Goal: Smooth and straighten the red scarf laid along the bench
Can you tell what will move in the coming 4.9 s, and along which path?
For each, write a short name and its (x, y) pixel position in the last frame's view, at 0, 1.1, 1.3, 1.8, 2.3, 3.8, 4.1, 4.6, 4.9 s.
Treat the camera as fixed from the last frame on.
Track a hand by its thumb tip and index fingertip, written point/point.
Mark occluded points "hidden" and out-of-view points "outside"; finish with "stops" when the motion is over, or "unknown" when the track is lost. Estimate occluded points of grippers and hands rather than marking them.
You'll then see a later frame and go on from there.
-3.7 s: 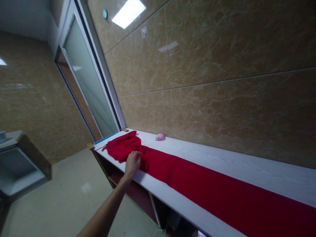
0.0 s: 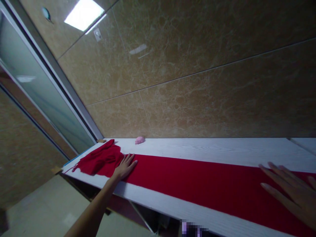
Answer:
left hand: (136, 161)/(133, 155) (132, 165)/(136, 161) (131, 165)/(136, 160) (135, 159)/(134, 157) outside outside/(171, 226) outside/(170, 215) (180, 210)/(182, 211) (183, 223)/(180, 214)
right hand: (282, 197)/(256, 187) (265, 188)/(258, 171) (265, 189)/(258, 171) (264, 189)/(258, 171) stops

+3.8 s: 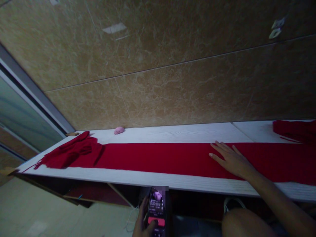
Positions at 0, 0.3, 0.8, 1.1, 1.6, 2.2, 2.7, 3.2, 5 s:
left hand: (154, 219)/(148, 196) (154, 203)/(148, 189) (154, 182)/(157, 182) (156, 190)/(156, 186) (156, 182)/(155, 180) (157, 193)/(154, 186) (154, 209)/(149, 191) unknown

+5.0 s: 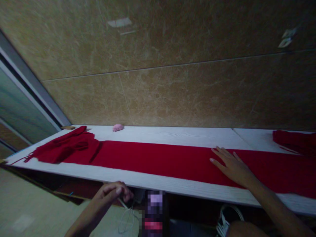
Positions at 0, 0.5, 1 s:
long red scarf: (162, 160) (162, 160) (173, 161)
left hand: (124, 186)/(126, 196) (137, 147)/(139, 144) (126, 147)/(122, 142)

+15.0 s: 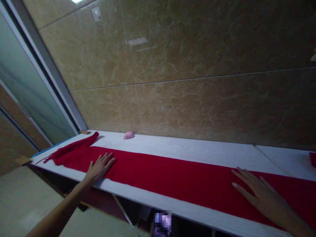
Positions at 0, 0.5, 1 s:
left hand: (114, 160)/(114, 155) (120, 159)/(121, 154) (135, 162)/(135, 152)
right hand: (235, 187)/(230, 171) (233, 185)/(231, 171) (230, 181)/(228, 167)

